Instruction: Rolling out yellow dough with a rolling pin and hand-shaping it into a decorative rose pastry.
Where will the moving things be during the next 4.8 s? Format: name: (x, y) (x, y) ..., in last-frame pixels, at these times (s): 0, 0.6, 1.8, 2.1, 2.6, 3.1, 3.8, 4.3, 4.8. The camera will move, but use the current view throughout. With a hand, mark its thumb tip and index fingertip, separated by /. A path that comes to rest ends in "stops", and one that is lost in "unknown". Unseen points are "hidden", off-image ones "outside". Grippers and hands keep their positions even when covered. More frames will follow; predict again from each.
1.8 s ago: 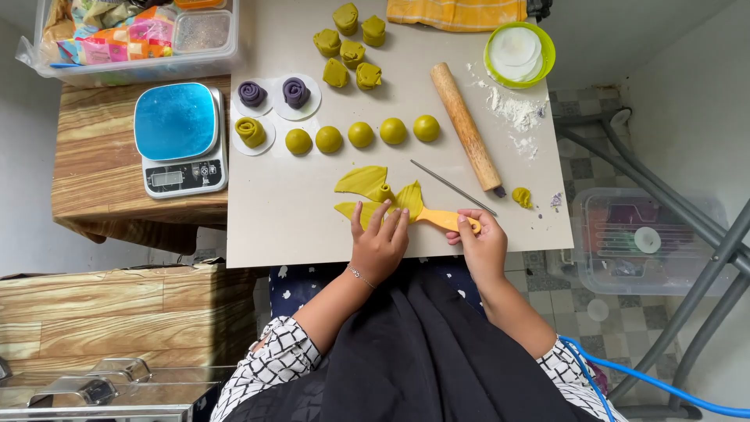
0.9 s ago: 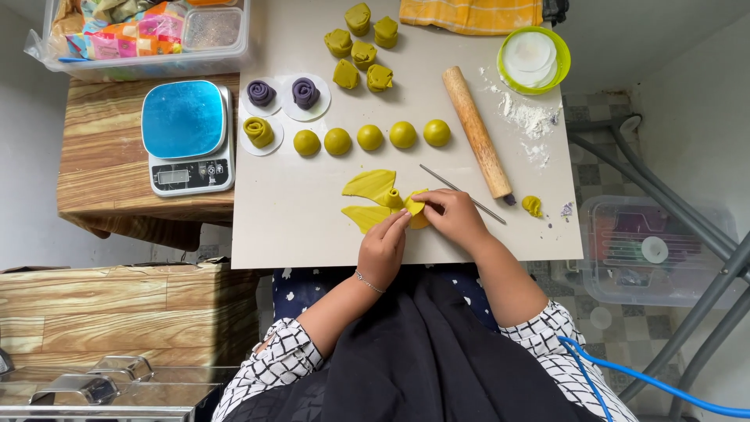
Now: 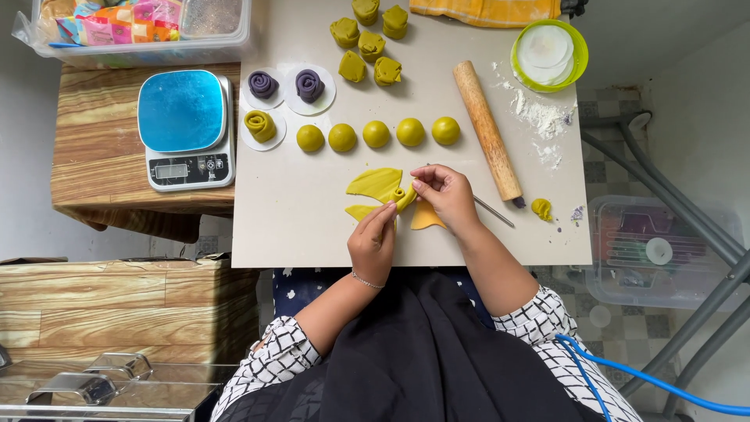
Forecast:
left hand: (391, 215)/(395, 205) (386, 209)/(387, 197) (385, 204)/(385, 195) (382, 198)/(383, 191) (382, 214)/(377, 193) (409, 223)/(386, 194) (388, 214)/(375, 179) stops
right hand: (413, 182)/(413, 172) (404, 181)/(404, 171) (391, 212)/(386, 183) (393, 209)/(395, 184) (394, 207)/(397, 181) (395, 206)/(398, 181) (400, 207)/(397, 181) stops

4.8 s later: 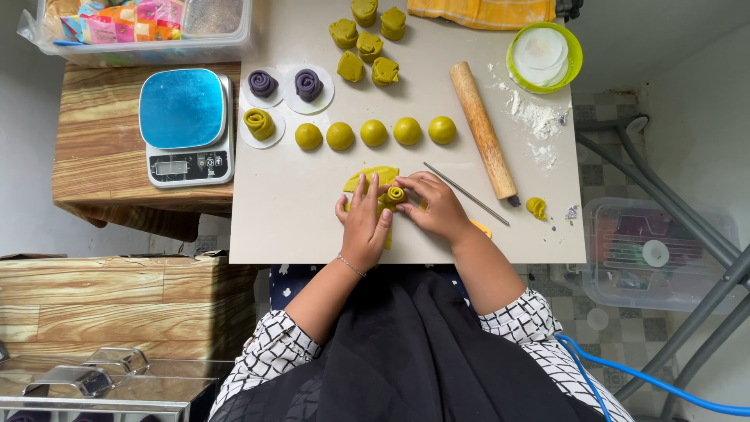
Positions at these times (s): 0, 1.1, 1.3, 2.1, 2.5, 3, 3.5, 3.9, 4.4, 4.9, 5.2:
orange plastic dough scraper: (479, 226) (446, 219) (449, 220) (445, 163) (423, 124) (428, 134) (418, 136) (405, 135) (398, 135) (389, 135) (389, 135)
left hand: (389, 211)/(374, 175) (362, 203)/(364, 181) (366, 201)/(373, 190) (386, 203)/(388, 188) (401, 206)/(387, 181) (387, 208)/(371, 178) (373, 193)/(324, 161) stops
right hand: (397, 206)/(397, 180) (465, 218)/(467, 209) (463, 229)/(471, 215) (461, 163)/(467, 147) (446, 107)/(444, 110) (442, 114)/(442, 108) (432, 118)/(433, 112) (416, 114)/(417, 111) (409, 114)/(410, 113) (396, 115)/(399, 117) (394, 118)/(397, 121)

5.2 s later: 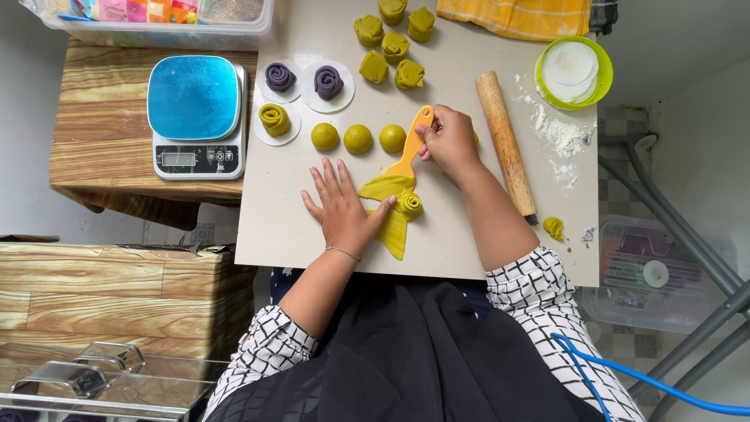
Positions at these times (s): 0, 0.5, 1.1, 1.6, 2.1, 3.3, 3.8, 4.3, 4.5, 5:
orange plastic dough scraper: (412, 144) (409, 150) (399, 143) (367, 152) (391, 143) (480, 203) (491, 223) stops
yellow dough petal: (387, 186) (387, 186) (387, 186) (387, 188) (388, 186) (398, 188) (399, 190) (401, 192) stops
left hand: (393, 201)/(340, 163) (393, 200)/(340, 162) (391, 202)/(340, 162) (389, 203)/(337, 163) (385, 201)/(361, 175) (388, 189)/(388, 182) (394, 188)/(398, 184) (416, 211)/(400, 176) (415, 211)/(399, 179) (397, 189)/(396, 192)
right hand: (418, 125)/(421, 129) (413, 139)/(416, 140) (407, 125)/(412, 127) (368, 137)/(375, 140) (392, 125)/(396, 128) (494, 203)/(514, 195) (408, 190)/(403, 183) (416, 190)/(414, 180) (414, 190)/(415, 179) (419, 189)/(415, 186)

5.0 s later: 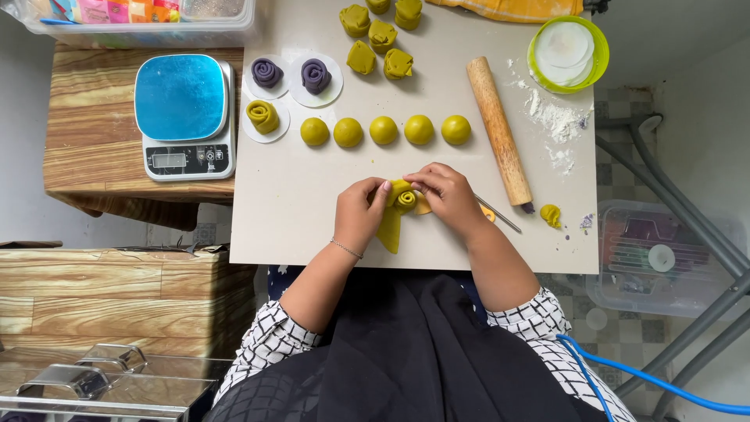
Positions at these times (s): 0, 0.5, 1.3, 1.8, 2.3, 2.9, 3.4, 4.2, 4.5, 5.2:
yellow dough petal: (397, 189) (395, 197) (399, 212) hidden hidden hidden hidden hidden hidden hidden
left hand: (389, 183)/(389, 185) (384, 195)/(377, 181) (389, 208)/(380, 185) (403, 216)/(389, 188) (404, 232)/(392, 191) (406, 208)/(407, 185) (406, 207)/(407, 188) (404, 206)/(401, 186) (402, 205)/(401, 186) (397, 202)/(400, 187)
right hand: (411, 182)/(407, 179) (417, 207)/(416, 189) (419, 205)/(421, 209) (407, 213)/(420, 213) (405, 214)/(422, 211) (416, 209)/(422, 203) (417, 200)/(427, 196) (421, 213)/(416, 194) (420, 215)/(413, 191) (412, 210)/(413, 188)

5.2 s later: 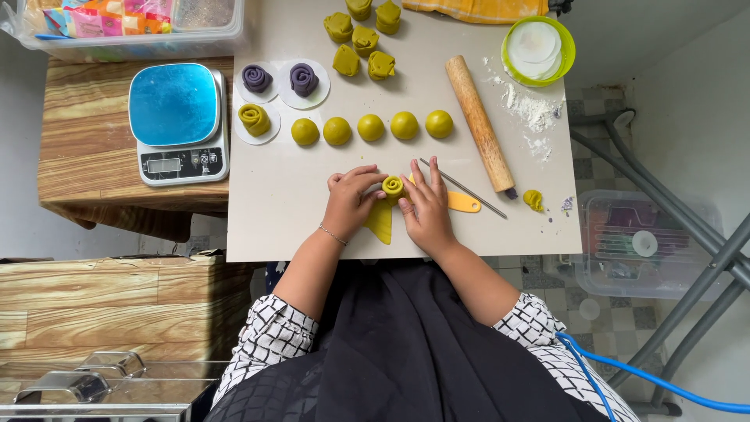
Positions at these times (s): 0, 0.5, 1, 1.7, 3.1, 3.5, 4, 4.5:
orange plastic dough scraper: (456, 200) (456, 200) (456, 200) (456, 200) (450, 190) (453, 207) (453, 248) (413, 252)
left hand: (386, 191)/(387, 177) (379, 189)/(386, 176) (389, 198)/(387, 176) (389, 201)/(389, 178) (361, 218)/(350, 195) (357, 208)/(350, 202) (351, 200)/(347, 202) (353, 196)/(346, 184)
right hand: (400, 198)/(400, 177) (390, 206)/(399, 177) (394, 201)/(400, 175) (393, 205)/(404, 182) (461, 210)/(466, 195) (457, 221)/(466, 207) (463, 260)/(462, 243) (422, 263)/(423, 252)

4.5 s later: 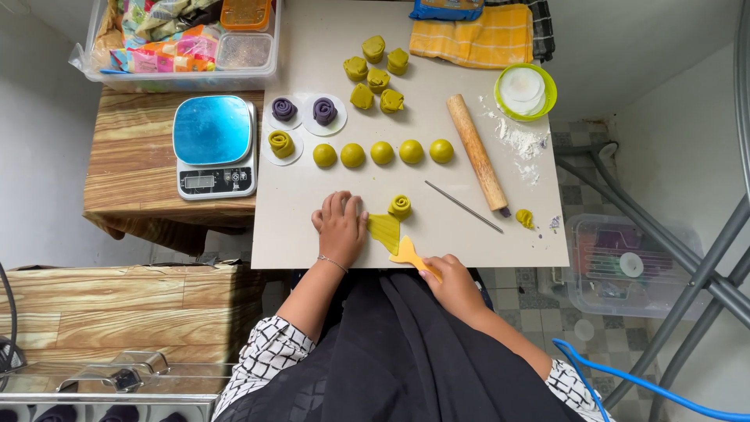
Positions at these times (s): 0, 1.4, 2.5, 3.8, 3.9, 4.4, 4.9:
orange plastic dough scraper: (417, 261) (393, 247) (461, 219) stops
left hand: (364, 212)/(358, 202) (379, 228)/(354, 190) (360, 221)/(361, 206) (361, 238)/(370, 222) (366, 231)/(370, 225) (371, 222)/(372, 225) (377, 224)/(381, 219)
right hand: (425, 272)/(426, 263) (395, 258)/(402, 238) (476, 237)/(481, 227) (375, 231)/(378, 236) (375, 233)/(377, 235) (369, 241)/(384, 229) (386, 234)/(387, 226)

